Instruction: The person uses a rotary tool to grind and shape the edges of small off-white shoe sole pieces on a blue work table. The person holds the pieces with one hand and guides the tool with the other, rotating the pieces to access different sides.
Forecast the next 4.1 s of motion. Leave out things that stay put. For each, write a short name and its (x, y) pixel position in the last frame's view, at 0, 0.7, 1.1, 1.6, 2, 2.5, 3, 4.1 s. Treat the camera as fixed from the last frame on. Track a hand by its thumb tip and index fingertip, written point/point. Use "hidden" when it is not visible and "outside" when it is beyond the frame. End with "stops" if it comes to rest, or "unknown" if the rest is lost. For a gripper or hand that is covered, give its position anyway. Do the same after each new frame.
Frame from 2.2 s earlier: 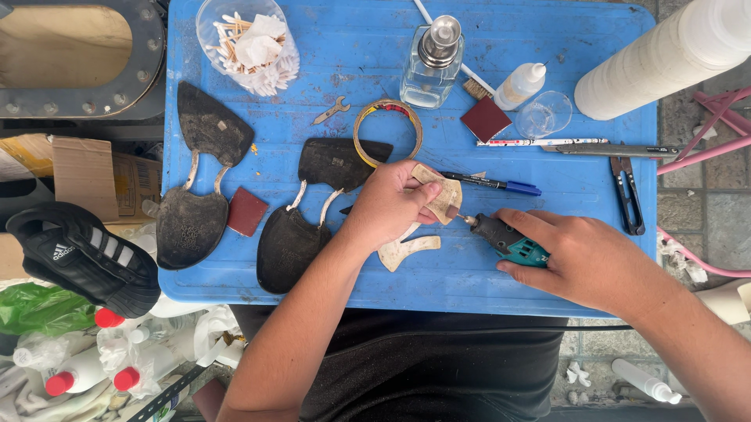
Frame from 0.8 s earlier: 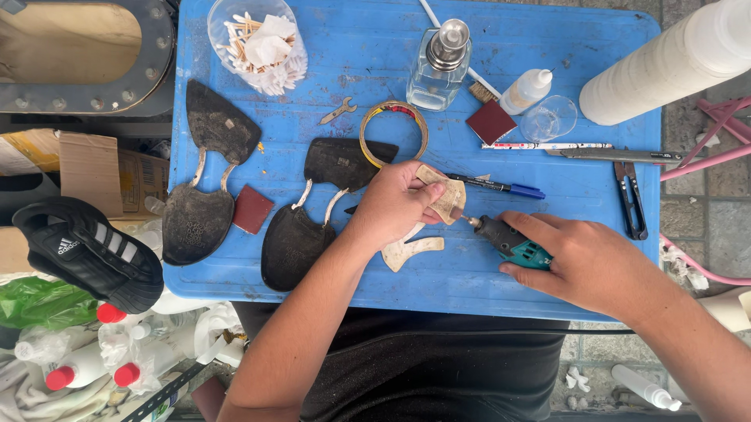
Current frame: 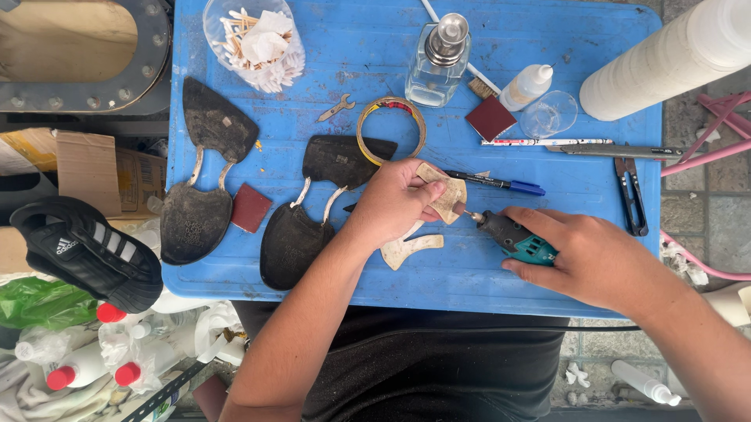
off-white forked sole piece: (446, 193) (444, 197) (443, 195) (442, 194) (441, 194) (442, 196) (438, 213) (438, 212)
left hand: (444, 185)/(446, 185) (442, 189)/(449, 185) (442, 188)/(447, 184) (441, 184)/(446, 182) (440, 183)/(446, 182) (441, 188)/(447, 185) (443, 202)/(450, 199) (444, 200)/(451, 198)

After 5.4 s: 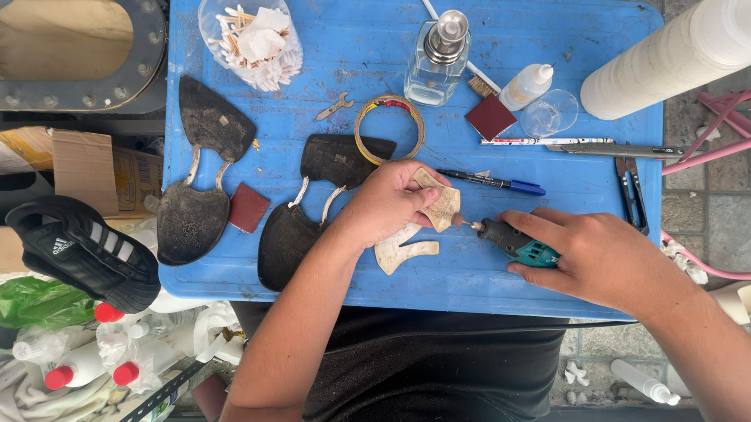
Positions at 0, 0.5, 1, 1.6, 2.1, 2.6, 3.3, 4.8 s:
teal and black rotary tool: (520, 244) (519, 233) (515, 240) (513, 245) (523, 240) (515, 245) (513, 244) (521, 229)
left hand: (441, 192)/(448, 186) (441, 182)/(449, 182) (440, 183)/(450, 181) (439, 181)/(447, 181) (442, 174)/(446, 177) (438, 173)/(440, 178) (436, 176)/(440, 176) (443, 188)/(447, 187)
right hand: (506, 274)/(501, 214) (500, 264)/(506, 202) (502, 273)/(497, 212) (500, 275)/(495, 215) (504, 270)/(511, 208) (496, 273)/(504, 213) (493, 274)/(504, 212) (503, 259)/(509, 199)

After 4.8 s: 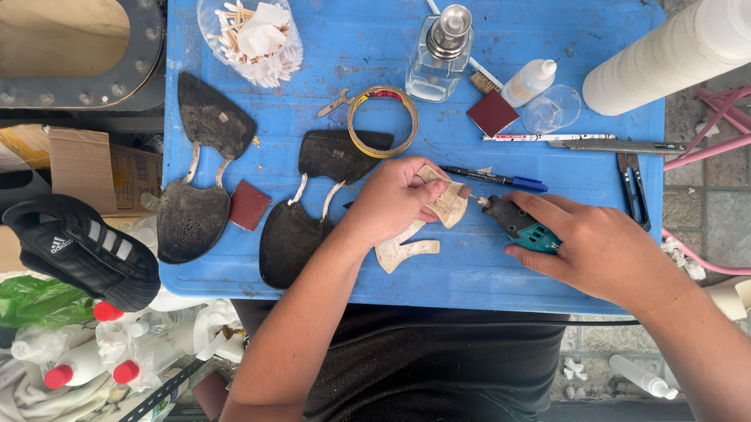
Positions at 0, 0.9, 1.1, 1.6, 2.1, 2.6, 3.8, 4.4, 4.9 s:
teal and black rotary tool: (522, 225) (523, 223) (522, 226) (521, 229) (531, 227) (550, 237) (520, 231) stops
left hand: (444, 185)/(448, 184) (445, 188)/(450, 186) (446, 187)/(449, 186) (445, 187)/(449, 186) (449, 188)/(452, 187) (449, 200)/(445, 165) (442, 182)/(456, 175) stops
right hand: (504, 255)/(509, 195) (504, 256)/(510, 194) (504, 259)/(506, 198) (504, 260)/(506, 200) (511, 261)/(515, 198) (525, 268)/(543, 205) (502, 258)/(515, 196) stops

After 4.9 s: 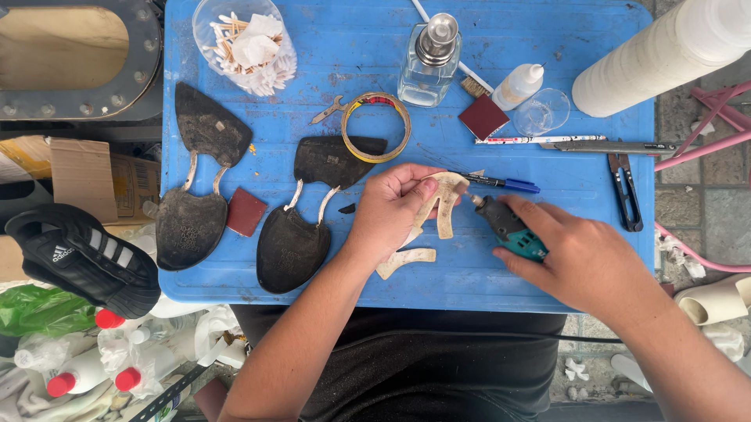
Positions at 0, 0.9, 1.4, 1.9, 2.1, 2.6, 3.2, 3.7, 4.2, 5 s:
right hand: (495, 257)/(505, 196) (493, 262)/(498, 204) (497, 267)/(496, 209) (498, 267)/(497, 207) (496, 257)/(509, 200) (495, 254)/(504, 195) (496, 256)/(504, 195) (496, 260)/(500, 199) (495, 269)/(490, 207) (499, 267)/(495, 205)

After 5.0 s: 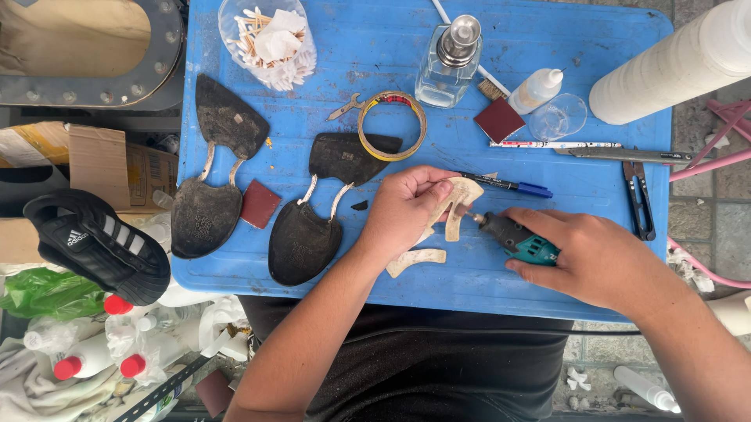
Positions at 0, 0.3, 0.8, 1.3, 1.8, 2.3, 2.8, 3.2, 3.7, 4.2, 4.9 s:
teal and black rotary tool: (520, 239) (521, 240) (521, 241) (517, 242) (527, 230) (527, 238) (525, 236) (525, 233) (523, 238) (524, 244) (544, 250)
off-white forked sole piece: (458, 197) (458, 197) (458, 198) (458, 198) (459, 197) (460, 200) (459, 200) (457, 199) (457, 198) (457, 198) (425, 211)
left hand: (450, 183)/(462, 179) (451, 184)/(462, 179) (450, 185)/(462, 181) (451, 184)/(462, 180) (450, 184)/(461, 180) (454, 186)/(465, 182) (453, 186)/(465, 181) (449, 187)/(460, 182) (450, 185)/(462, 181) (450, 183)/(463, 180) (432, 204)/(433, 179)
right hand: (506, 272)/(505, 209) (506, 273)/(502, 210) (506, 274)/(503, 211) (505, 271)/(503, 212) (508, 262)/(518, 202) (510, 269)/(513, 206) (509, 268)/(516, 208) (505, 263)/(519, 203) (507, 268)/(511, 207) (507, 274)/(509, 214) (528, 286)/(542, 226)

